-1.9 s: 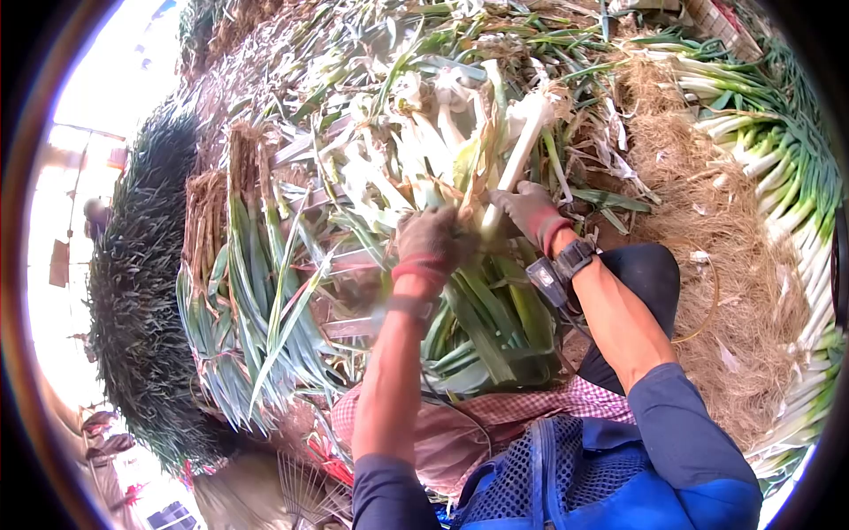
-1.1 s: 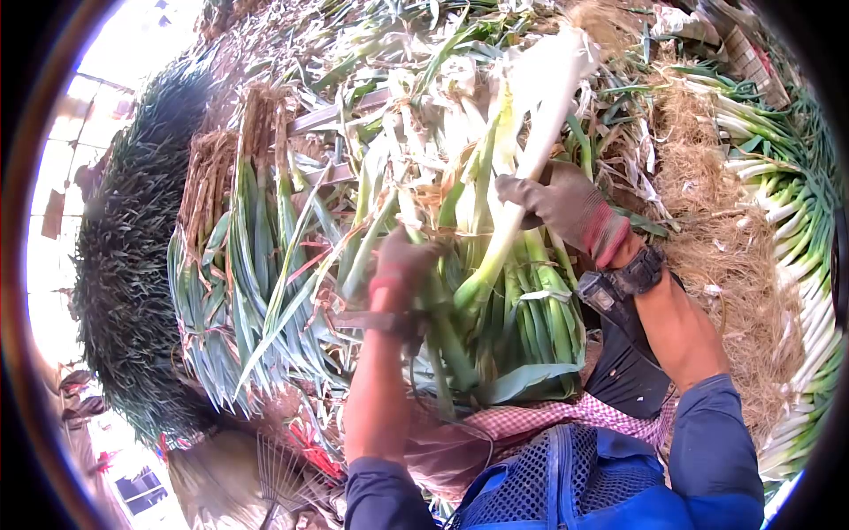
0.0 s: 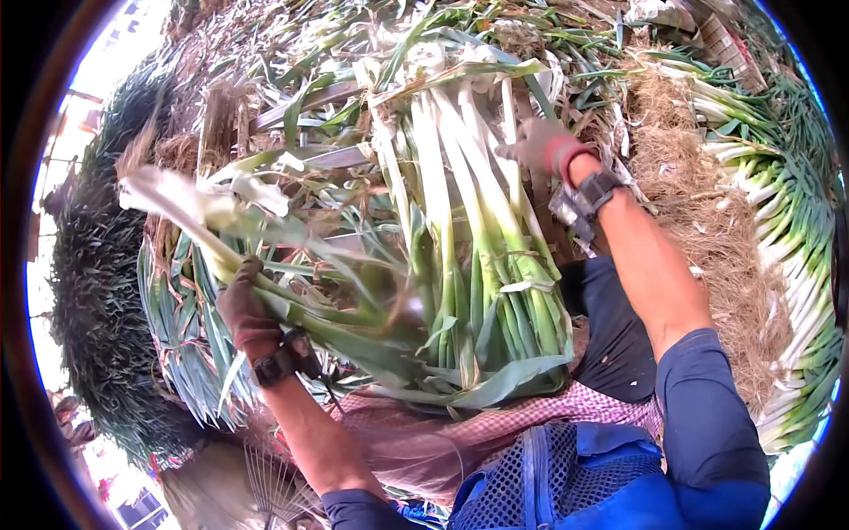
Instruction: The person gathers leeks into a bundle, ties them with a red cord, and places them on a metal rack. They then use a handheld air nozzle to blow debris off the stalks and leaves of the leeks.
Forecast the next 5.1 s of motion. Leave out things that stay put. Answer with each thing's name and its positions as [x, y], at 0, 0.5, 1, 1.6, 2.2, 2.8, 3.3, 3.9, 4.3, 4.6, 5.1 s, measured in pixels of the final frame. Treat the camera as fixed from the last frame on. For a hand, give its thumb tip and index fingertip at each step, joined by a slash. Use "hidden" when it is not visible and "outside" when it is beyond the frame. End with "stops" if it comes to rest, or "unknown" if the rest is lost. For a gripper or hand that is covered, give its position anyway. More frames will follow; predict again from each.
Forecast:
bunch of peeled leeks: [252, 276] [345, 249] [402, 240] [446, 228] [450, 227] [449, 225] [457, 209] [465, 260] [476, 271] [484, 315] hidden
left hand: [250, 250]/[252, 256] [360, 219]/[346, 216] [408, 217]/[400, 211] [422, 213]/[418, 208] [421, 206]/[416, 206] [426, 190]/[419, 190] [460, 218]/[457, 220] [423, 248]/[432, 236] [468, 293]/[454, 267] [510, 348]/[454, 296] unknown
right hand: [496, 150]/[523, 132] [463, 184]/[497, 175] [475, 185]/[501, 153] [513, 164]/[511, 172] [489, 126]/[505, 130] [463, 174]/[449, 177] [487, 196]/[471, 176] [493, 268]/[482, 244] [487, 278]/[477, 258] [492, 309]/[487, 293] unknown

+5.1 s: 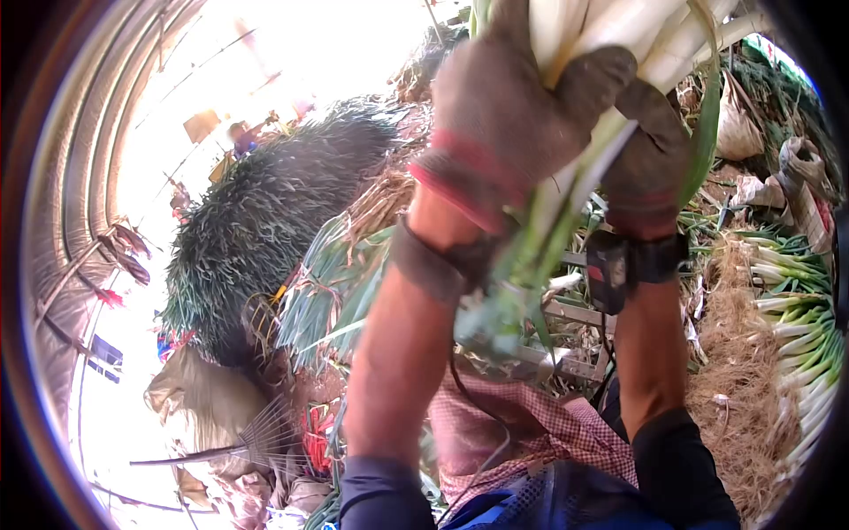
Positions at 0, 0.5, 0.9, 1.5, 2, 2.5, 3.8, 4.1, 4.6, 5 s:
bunch of peeled leeks: [584, 132] [515, 326] [501, 357] [502, 348] [491, 368] [492, 370] [478, 413] [484, 414] [475, 398] [474, 405]
left hand: [614, 70]/[551, 19] [512, 325]/[503, 290] [512, 384]/[479, 326] [519, 378]/[497, 324] [521, 364]/[521, 330] [516, 361]/[526, 337] [564, 390]/[566, 369] [573, 387]/[575, 372] [551, 367]/[554, 345] [570, 370]/[569, 347]
right hand: [613, 94]/[595, 88] [513, 346]/[503, 309] [510, 365]/[503, 345] [586, 259]/[588, 259] [549, 300]/[563, 265] [605, 214]/[608, 197] [463, 378]/[443, 380] [457, 387]/[441, 383] [564, 160]/[557, 143] [452, 329]/[426, 312]

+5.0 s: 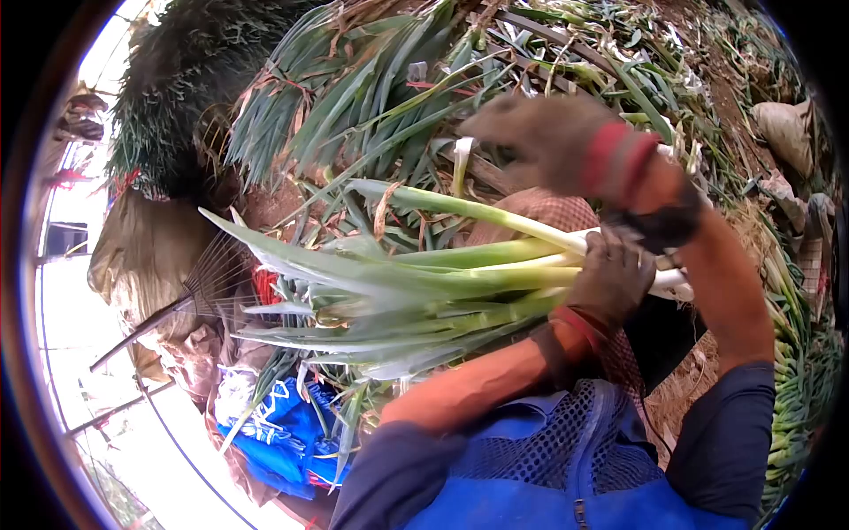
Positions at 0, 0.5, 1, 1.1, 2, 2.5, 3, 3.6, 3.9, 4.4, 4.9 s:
bunch of peeled leeks: [491, 276] [483, 279] [507, 265] [510, 266] [494, 271] [496, 254] [483, 267] [487, 259] [492, 261] [481, 252] [467, 271]
left hand: [631, 275]/[639, 245] [635, 271]/[630, 248] [641, 273]/[645, 254] [641, 273]/[646, 256] [636, 272]/[635, 253] [636, 243]/[623, 215] [640, 280]/[656, 265] [650, 276]/[658, 257] [642, 262]/[651, 241] [614, 279]/[628, 260] [638, 263]/[643, 259]
right hand: [513, 162]/[472, 121] [519, 155]/[523, 155] [598, 235]/[599, 234] [608, 246]/[608, 243] [518, 224]/[524, 193] [526, 189]/[518, 179] [463, 175]/[466, 164] [430, 143]/[432, 132] [466, 205]/[461, 199] [609, 227]/[603, 219] [431, 226]/[431, 202]

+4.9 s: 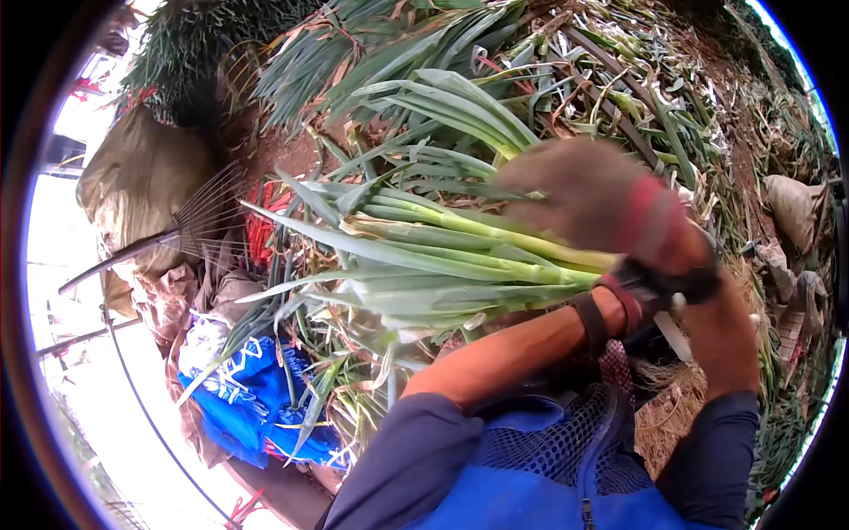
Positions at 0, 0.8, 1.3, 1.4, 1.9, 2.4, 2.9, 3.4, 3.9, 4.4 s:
bunch of peeled leeks: [504, 258] [498, 259] [593, 249] [611, 257] [635, 254] [639, 248] [626, 239] [650, 233] [635, 215] [654, 225]
left hand: [667, 284]/[670, 282] [664, 289]/[669, 278] [635, 273]/[662, 239] [638, 274]/[664, 230] [647, 261]/[654, 206] [659, 242]/[647, 195] [659, 218]/[645, 175] [661, 233]/[658, 188] [637, 253]/[634, 185] [657, 274]/[650, 199]
right hand: [525, 199]/[522, 177] [518, 208]/[495, 201] [839, 257]/[836, 219] [762, 310]/[758, 297] [717, 255]/[722, 249] [735, 280]/[726, 277] [638, 265]/[623, 263] [661, 228]/[630, 248] [689, 265]/[684, 232] [746, 206]/[746, 205]

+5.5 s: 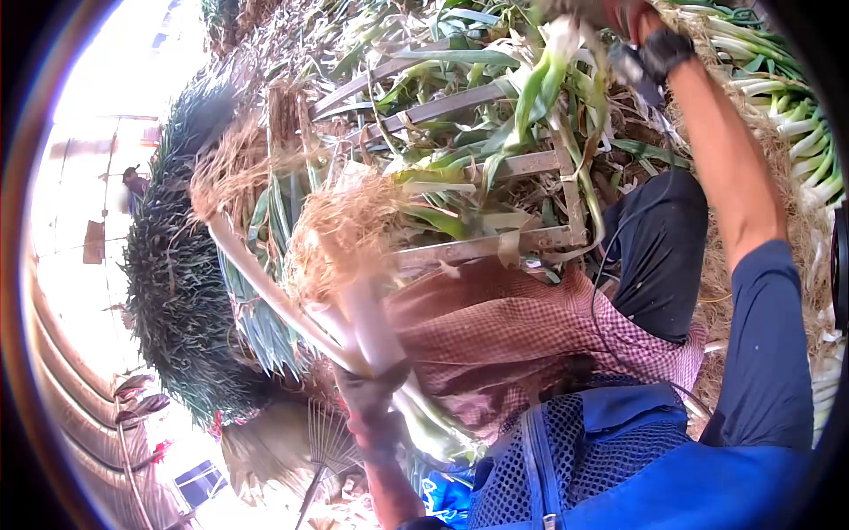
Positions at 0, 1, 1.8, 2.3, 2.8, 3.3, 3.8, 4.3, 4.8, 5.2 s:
bunch of peeled leeks: [371, 338] [347, 351] [373, 393] [431, 345] [445, 346] [445, 328] [432, 327] [437, 313] [433, 320] [432, 317]
left hand: [410, 358]/[372, 325] [391, 380]/[366, 345] [453, 367]/[375, 298] [490, 344]/[419, 269] [500, 329]/[442, 237] [529, 300]/[469, 218] [552, 354]/[537, 324] [392, 335]/[377, 344] [327, 388]/[320, 391] [412, 387]/[419, 385]
right hand: [544, 0]/[548, 1] [480, 172]/[463, 158] [304, 206]/[326, 172] [406, 222]/[400, 140] [552, 266]/[517, 246] [543, 292]/[477, 234] [550, 246]/[517, 206] [550, 262]/[520, 214] [536, 267]/[513, 214] [525, 252]/[513, 207]

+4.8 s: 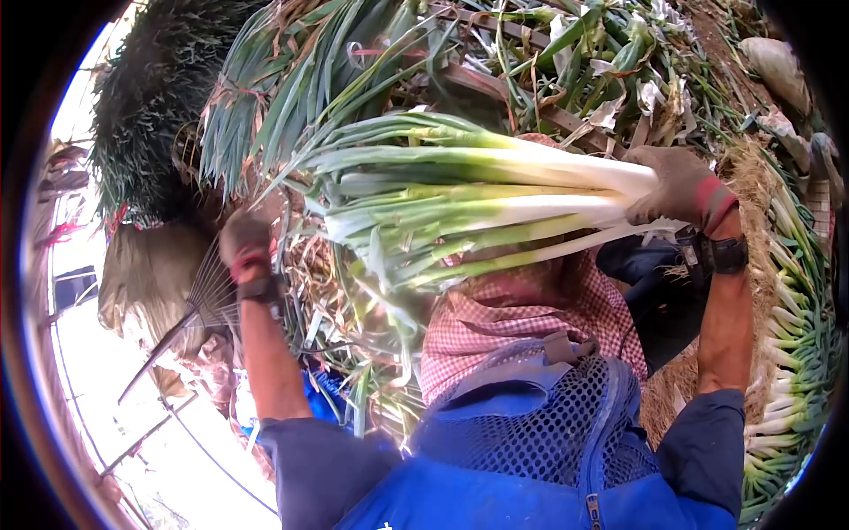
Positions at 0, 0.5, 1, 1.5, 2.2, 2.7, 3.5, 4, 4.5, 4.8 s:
bunch of peeled leeks: [484, 196] [484, 192] [494, 185] [504, 166] [811, 290] hidden [733, 513] hidden hidden hidden
metal rack: [491, 66] [491, 66] [491, 66] [491, 66] [491, 66] [491, 66] [491, 66] [491, 66] [516, 87] [514, 91]
left hand: [264, 219]/[254, 219] [406, 255]/[410, 259] [606, 211]/[624, 214] [588, 192]/[610, 195] [796, 148]/[786, 135] unknown
right hand: [632, 211]/[630, 161] [632, 193]/[631, 157] [630, 208]/[624, 174] [629, 221]/[602, 176] [671, 166]/[688, 116] unknown

